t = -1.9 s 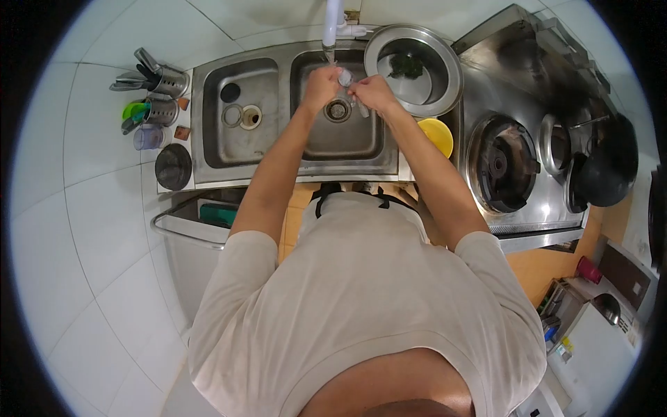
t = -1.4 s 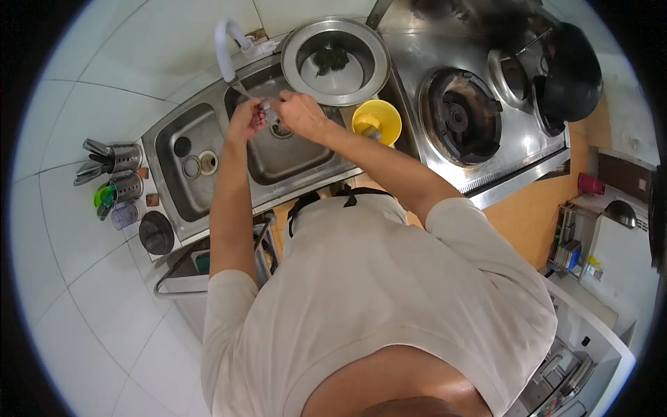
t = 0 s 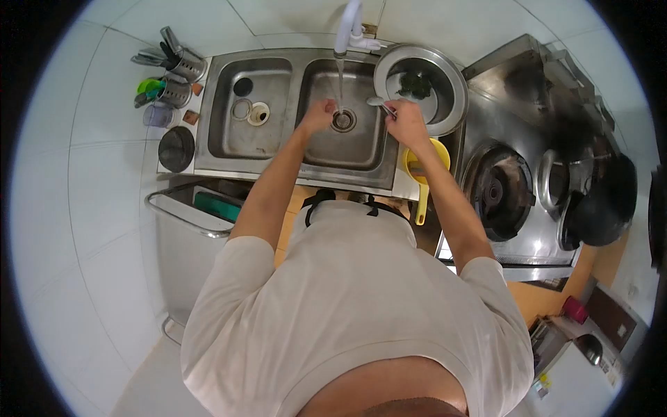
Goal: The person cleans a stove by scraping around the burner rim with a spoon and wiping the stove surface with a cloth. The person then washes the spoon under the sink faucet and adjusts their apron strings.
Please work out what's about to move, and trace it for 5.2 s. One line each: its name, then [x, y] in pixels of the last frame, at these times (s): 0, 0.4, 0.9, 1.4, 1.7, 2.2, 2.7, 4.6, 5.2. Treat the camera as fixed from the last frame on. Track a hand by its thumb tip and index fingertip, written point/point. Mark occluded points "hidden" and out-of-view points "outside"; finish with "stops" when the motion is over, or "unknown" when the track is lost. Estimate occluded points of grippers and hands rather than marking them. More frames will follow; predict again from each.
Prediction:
metal spoon: [384, 105] [320, 115] [145, 73] hidden hidden hidden hidden hidden hidden
left hand: [336, 113]/[336, 108] [332, 139]/[334, 127] [298, 140]/[303, 130] [273, 128]/[277, 123] [311, 110]/[313, 111] [348, 91]/[345, 93] [328, 110]/[327, 106] [293, 164]/[305, 155] [272, 255]/[272, 230]
right hand: [389, 113]/[385, 105] [334, 122]/[332, 116] [143, 81]/[148, 76] [187, 103]/[186, 90] [318, 99]/[321, 95] [385, 45]/[387, 45] [385, 30]/[393, 32] [338, 187]/[333, 173] [372, 254]/[367, 257]

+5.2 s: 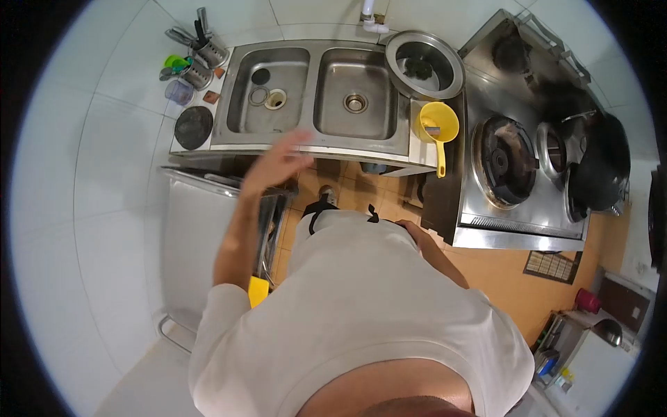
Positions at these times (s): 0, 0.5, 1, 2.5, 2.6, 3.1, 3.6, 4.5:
left hand: [308, 172]/[308, 150] [329, 404]/outside [327, 344]/[340, 306] [350, 260]/[342, 255] [356, 266]/[349, 260] [365, 333]/[364, 328] [404, 342]/[402, 346] [449, 365]/[447, 362]
right hand: [396, 221]/[389, 227] [407, 223]/[402, 227] [403, 216]/[400, 221] [413, 250]/[410, 244] [421, 256]/[417, 251] [448, 319]/[439, 316] [472, 328]/[469, 323] [505, 347]/[502, 347]

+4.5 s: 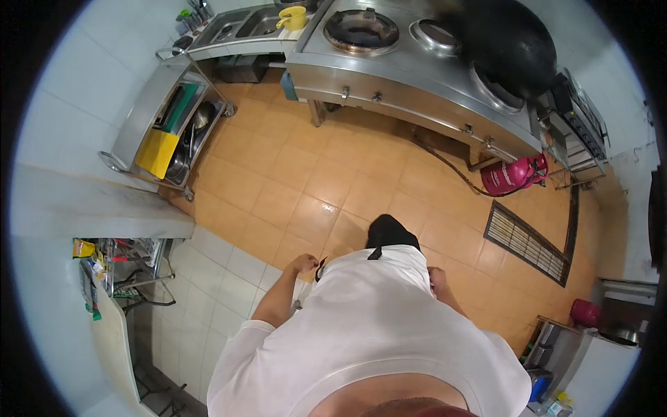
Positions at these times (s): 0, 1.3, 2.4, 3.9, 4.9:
left hand: [317, 263]/[316, 263] [371, 280]/[364, 281] [385, 280]/[388, 282] [378, 292]/[379, 283] [364, 306]/[364, 289]
right hand: [427, 268]/[424, 269] [445, 274]/[445, 276] [446, 275]/[441, 279] [458, 285]/[450, 278] [460, 294]/[455, 284]

